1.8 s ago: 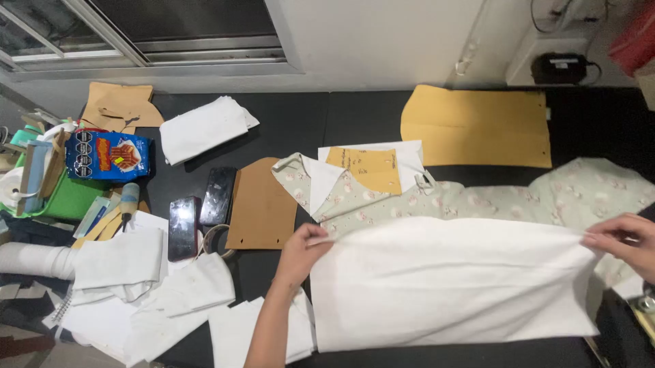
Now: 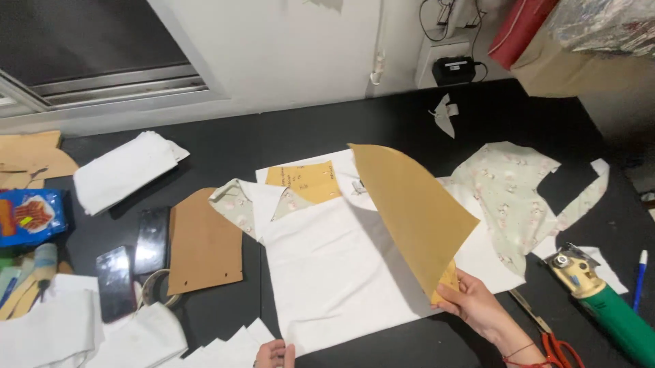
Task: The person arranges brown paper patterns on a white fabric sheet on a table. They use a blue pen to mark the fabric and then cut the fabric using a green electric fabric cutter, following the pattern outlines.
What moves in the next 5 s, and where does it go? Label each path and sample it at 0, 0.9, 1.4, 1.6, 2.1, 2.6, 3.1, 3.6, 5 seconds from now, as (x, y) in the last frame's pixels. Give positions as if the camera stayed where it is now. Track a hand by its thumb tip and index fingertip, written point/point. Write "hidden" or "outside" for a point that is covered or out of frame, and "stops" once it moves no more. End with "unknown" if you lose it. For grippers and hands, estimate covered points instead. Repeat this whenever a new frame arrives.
large folded white fabric sheet: hidden (431, 247) (431, 247) (431, 247) (421, 249) (442, 247) (448, 249) (444, 250) (473, 268)
large yellow paper pattern: (414, 215) (378, 265) (360, 268) stops
dark brown paper pattern: (206, 243) (206, 243) (206, 243) (206, 243) (206, 243) (206, 243) (206, 243) (206, 243) (224, 259)
right hand: (440, 287)/(434, 272) (422, 292)/(419, 286) (423, 287)/(425, 280) (422, 279)/(422, 269) (421, 278)/(429, 271) (485, 284)/(498, 276) (501, 281)/(506, 279) (507, 284)/(509, 286) (416, 305)/(412, 289)

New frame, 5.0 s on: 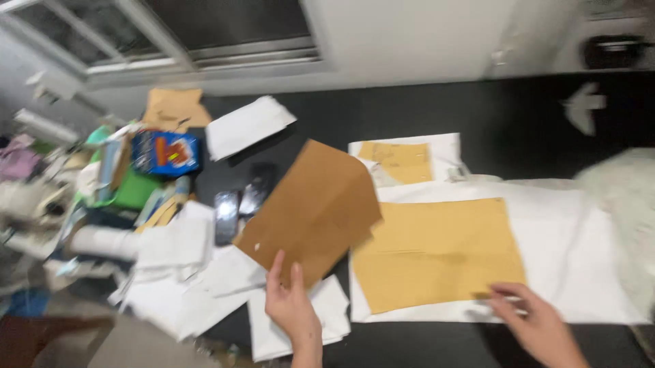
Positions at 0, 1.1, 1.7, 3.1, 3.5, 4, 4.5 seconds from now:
dark brown paper pattern: (312, 215) (586, 236) (596, 229) (508, 273) stops
left hand: (297, 267)/(282, 256) (508, 295)/(501, 270) (506, 294)/(497, 265) (499, 301)/(494, 279) (494, 301)/(494, 278) stops
right hand: (495, 304)/(493, 287) outside outside (582, 297)/(579, 291) stops

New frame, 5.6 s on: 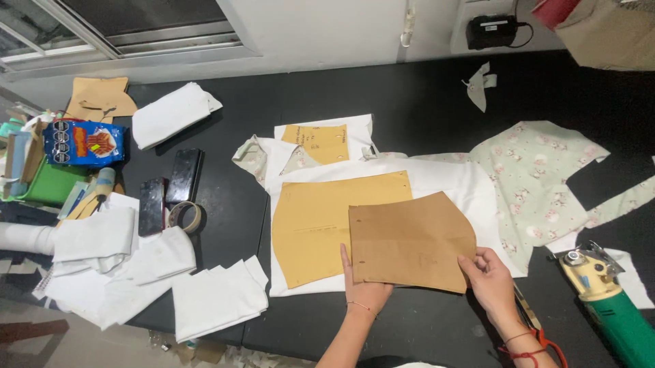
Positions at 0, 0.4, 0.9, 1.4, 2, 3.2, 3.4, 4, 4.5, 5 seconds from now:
large yellow paper pattern: (333, 227) (333, 227) (333, 227) (333, 227) (333, 227) (333, 227) (333, 227) (333, 227) (333, 227) (348, 245)
dark brown paper pattern: (411, 243) (410, 243) (408, 242) (409, 243) (410, 242) (475, 195) (488, 195) (481, 199) (479, 195) (485, 198)
left hand: (393, 266)/(392, 245) (388, 267)/(393, 245) (388, 267)/(392, 247) (389, 267)/(392, 247) (391, 267)/(393, 247) (398, 262)/(392, 235) (398, 261)/(391, 235) (397, 261)/(392, 235) (399, 263)/(392, 237) (372, 290)/(374, 269)
right hand: (462, 258)/(463, 254) (462, 258)/(463, 254) (461, 258)/(462, 255) (461, 258)/(463, 256) (463, 257)/(463, 256) (539, 205)/(556, 183) (554, 202)/(571, 178) (544, 199)/(560, 184) (519, 209)/(525, 189) (415, 240)/(421, 221)

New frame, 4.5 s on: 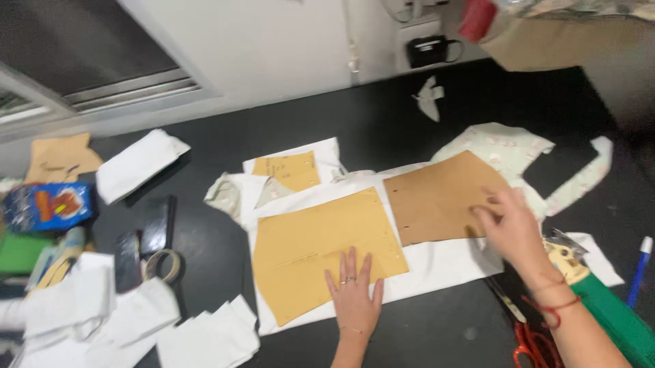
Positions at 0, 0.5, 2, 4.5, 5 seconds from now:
large yellow paper pattern: (327, 251) (334, 267) (335, 252) hidden hidden
pale green floral fabric: (504, 148) (504, 148) (504, 148) (482, 140) (488, 140)
left hand: (380, 280)/(369, 255) (356, 312)/(356, 291) (237, 219)/(241, 215) (224, 262)/(226, 259) (216, 243)/(217, 241)
right hand: (480, 211)/(482, 191) (393, 254)/(396, 235) (370, 244)/(381, 217) unknown

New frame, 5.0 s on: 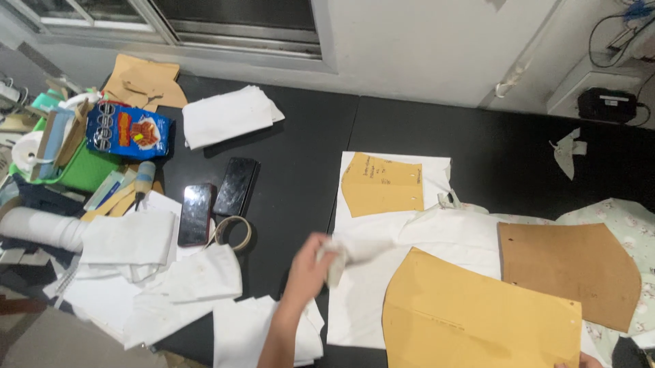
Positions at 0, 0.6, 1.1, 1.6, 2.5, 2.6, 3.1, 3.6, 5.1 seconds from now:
large yellow paper pattern: hidden (465, 313) (446, 292) (423, 283) (412, 286) (424, 284) stops
dark brown paper pattern: (569, 268) (569, 268) (569, 268) (569, 268) (569, 268) (584, 268) (602, 251) (549, 282) (563, 284)
left hand: (334, 249)/(333, 246) (374, 244)/(382, 240) (346, 234)/(346, 208) (335, 297)/(337, 275) (334, 298)/(334, 276) (335, 298)/(333, 276) (336, 297)/(332, 277) (332, 296)/(326, 277) (333, 292)/(345, 276)

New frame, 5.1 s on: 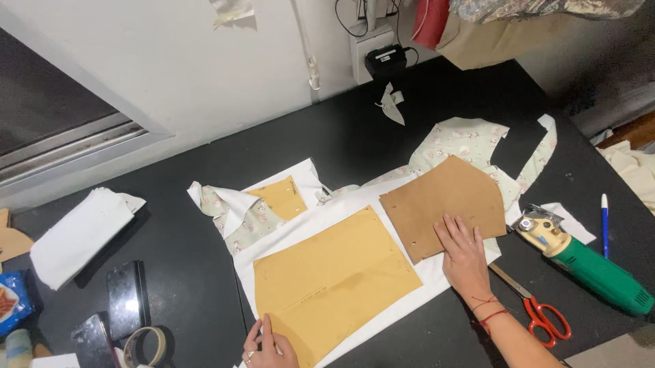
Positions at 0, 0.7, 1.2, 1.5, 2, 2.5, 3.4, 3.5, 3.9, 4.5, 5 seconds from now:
dark brown paper pattern: (445, 206) (446, 205) (451, 207) (332, 208) (285, 220) (294, 221) (418, 155) (408, 154) (345, 182) (302, 214) (293, 213)
pale green floral fabric: (467, 143) (467, 143) (467, 143) (467, 143) (467, 143) (441, 159) (302, 293) (315, 296) (318, 292) stops
left hand: (264, 337)/(266, 317) (267, 335)/(265, 317) (265, 337)/(263, 318) (265, 338)/(265, 322) (237, 315)/(232, 301) (229, 197)/(218, 197) (302, 316)/(303, 318) (314, 325)/(312, 325) (319, 324)/(322, 325) (315, 324)/(317, 327) (320, 323)/(324, 327)
right hand: (453, 247)/(436, 225) (451, 248)/(435, 224) (448, 253)/(429, 222) (345, 260)/(306, 236) (270, 263)/(259, 241) (305, 217)/(322, 189) (435, 194)/(437, 175) (425, 192)/(427, 178) (352, 199)/(357, 189) (318, 209)/(323, 196) (313, 206)/(320, 187)

